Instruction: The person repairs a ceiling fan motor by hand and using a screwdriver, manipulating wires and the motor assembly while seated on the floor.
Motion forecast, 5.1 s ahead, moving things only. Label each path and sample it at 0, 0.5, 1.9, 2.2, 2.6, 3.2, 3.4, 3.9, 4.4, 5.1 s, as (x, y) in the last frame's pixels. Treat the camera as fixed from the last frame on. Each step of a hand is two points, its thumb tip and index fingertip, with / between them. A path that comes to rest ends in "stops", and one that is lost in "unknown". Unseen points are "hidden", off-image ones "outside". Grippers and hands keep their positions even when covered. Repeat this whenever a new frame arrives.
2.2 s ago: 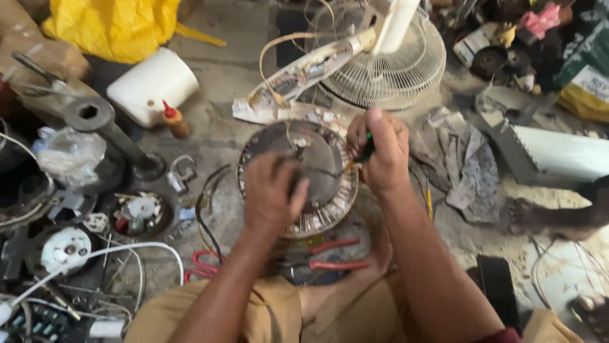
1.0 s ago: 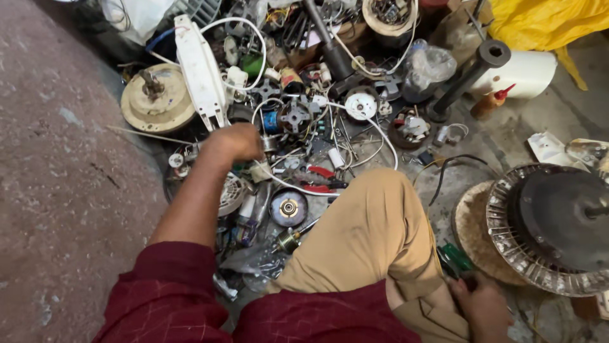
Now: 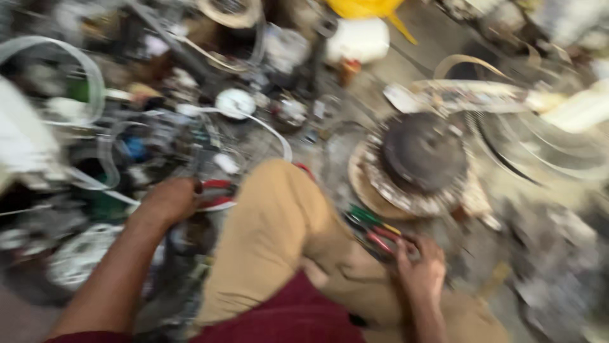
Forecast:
dark round ceiling fan motor: (423, 152) (423, 152) (423, 152) (423, 152) (423, 152) (423, 152) (423, 152) (417, 150) (416, 165) (394, 178)
black marker pen with blue tip: hidden hidden (367, 285) (378, 262) (399, 241) (372, 233) (422, 263) (448, 197) (458, 211) (446, 199)
blue marker cap: hidden hidden (374, 325) (380, 293) (424, 252) (354, 140) (334, 108) hidden hidden hidden
left hand: (205, 204)/(199, 194) (263, 233)/(261, 221) (368, 223)/(376, 230) (380, 216)/(390, 221) (375, 223)/(380, 223) (375, 185)/(374, 196) (347, 103)/(338, 108) (442, 139)/(427, 129) (383, 126)/(393, 144) (379, 126)/(386, 146)
right hand: (402, 244)/(407, 239) (501, 337)/(510, 331) (381, 258)/(356, 268) (386, 257)/(364, 263) (415, 244)/(404, 239) (364, 241)/(369, 233) (412, 258)/(445, 258) (429, 199)/(438, 183) (437, 202)/(462, 173) (410, 194)/(442, 174)

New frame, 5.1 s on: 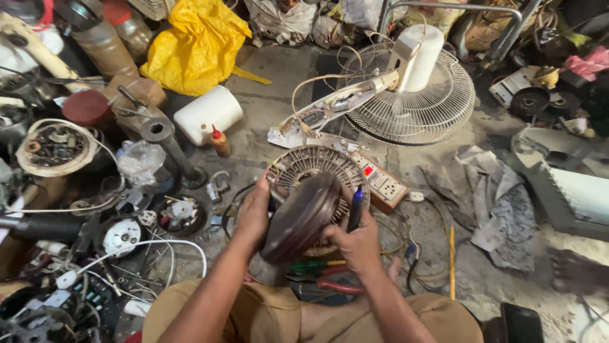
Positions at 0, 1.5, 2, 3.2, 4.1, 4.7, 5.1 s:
dark round ceiling fan motor: (302, 217) (314, 217) (287, 222) (333, 201) (327, 196) stops
black marker pen with blue tip: (355, 212) (365, 240) (335, 252) (383, 234) (371, 177) (360, 182) (363, 185)
left hand: (261, 180)/(282, 191) (290, 175)/(303, 190) (267, 180)/(280, 190) (325, 154)/(320, 166) (324, 148)/(322, 162) stops
right hand: (321, 226)/(341, 190) (331, 238)/(359, 212) (307, 249)/(328, 219) (389, 221)/(384, 217) (342, 177)/(344, 175) (324, 188)/(325, 181) (331, 192)/(333, 186)

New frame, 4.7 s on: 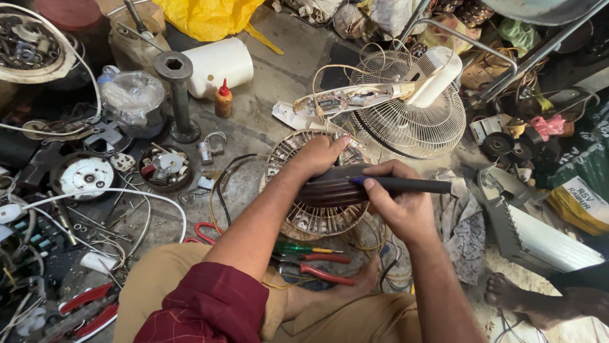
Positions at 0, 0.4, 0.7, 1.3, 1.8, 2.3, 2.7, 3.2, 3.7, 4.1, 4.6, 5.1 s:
dark round ceiling fan motor: (333, 187) (334, 186) (335, 185) (335, 184) (352, 201) (360, 185) (352, 185) stops
black marker pen with blue tip: (405, 185) (405, 188) (405, 188) (406, 190) (452, 260) (434, 253) (403, 252) (378, 282) (342, 273) (324, 254) (314, 322) (196, 199)
blue marker cap: hidden hidden hidden hidden hidden hidden hidden (306, 230) (290, 227) (276, 224) (275, 304) (239, 293)
left hand: (348, 138)/(334, 152) (349, 138)/(336, 150) (349, 137)/(336, 149) (349, 136)/(337, 150) (363, 158)/(347, 161) (365, 166)/(353, 156) (282, 207)/(287, 197) (300, 206)/(305, 207) (302, 228)/(309, 223) (284, 218)/(286, 211) (292, 268)/(308, 254) (173, 202)/(161, 188)
right hand: (367, 182)/(366, 176) (370, 188)/(371, 182) (369, 187)/(368, 183) (369, 185)/(370, 178) (436, 240)/(435, 232) (419, 245)/(419, 240) (391, 250)/(390, 240) (355, 276)/(365, 264) (325, 272)/(331, 260) (313, 256)/(312, 240) (290, 321)/(300, 315) (336, 254)/(334, 242)

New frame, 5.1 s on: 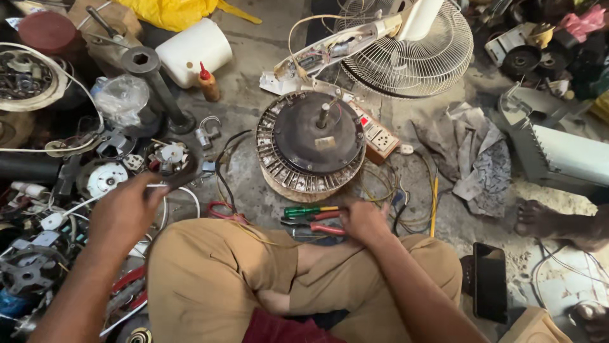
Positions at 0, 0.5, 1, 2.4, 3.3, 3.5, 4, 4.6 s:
green-handled screwdriver: (314, 210) (297, 229) (385, 140) (359, 129) (353, 122) (354, 126) (354, 119) (356, 131)
black marker pen with blue tip: (175, 181) hidden hidden (179, 217) stops
blue marker cap: (233, 261) (190, 261) (142, 260) stops
left hand: (166, 190)/(154, 180) (214, 197)/(203, 174) (342, 179)/(350, 155) (304, 115)/(290, 104) (286, 111)/(288, 106) stops
right hand: (336, 212)/(333, 201) (303, 238)/(301, 223) (394, 151)/(425, 113) (390, 110)/(372, 138) (355, 115)/(340, 141) (396, 116)/(361, 133) (371, 97)/(357, 132) (394, 102)/(366, 115)

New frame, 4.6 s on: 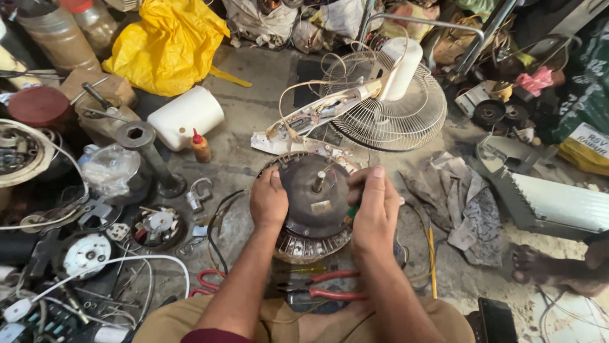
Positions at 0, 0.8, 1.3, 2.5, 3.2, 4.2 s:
green-handled screwdriver: (352, 210) (323, 211) (325, 210) (289, 208) (285, 200) (383, 179)
left hand: (274, 173)/(274, 167) (281, 195)/(267, 184) (286, 199)/(271, 180) (294, 219)/(285, 214) (292, 220)/(286, 211) (259, 198)/(267, 198)
right hand: (383, 172)/(357, 183) (356, 164)/(331, 185) (343, 164)/(317, 196) (297, 199)/(306, 188) (293, 205)/(276, 181) (386, 171)/(403, 149)

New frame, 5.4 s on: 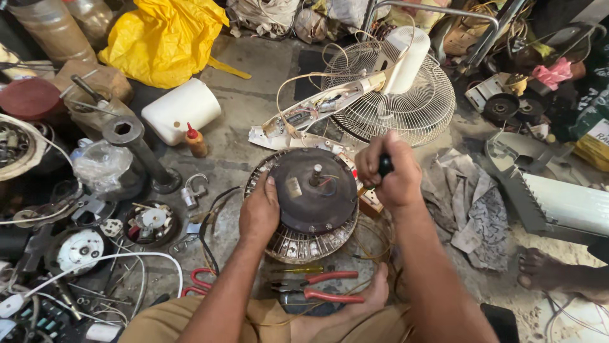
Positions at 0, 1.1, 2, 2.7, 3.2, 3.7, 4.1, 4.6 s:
green-handled screwdriver: (375, 175) (340, 211) (350, 199) (390, 169) (385, 169) (370, 174) (369, 168) (367, 165)
left hand: (270, 180)/(266, 171) (295, 202)/(292, 196) (332, 227)/(326, 216) (293, 227)/(281, 225) (293, 229)/(282, 226) (295, 229)/(279, 228) (292, 222)/(275, 226) (334, 198)/(302, 161)
right hand: (395, 132)/(377, 166) (337, 200)/(353, 185) (353, 209)/(363, 180) (404, 158)/(412, 138) (389, 155)/(402, 135) (387, 134)/(372, 154) (392, 123)/(377, 143) (390, 120)/(376, 146)

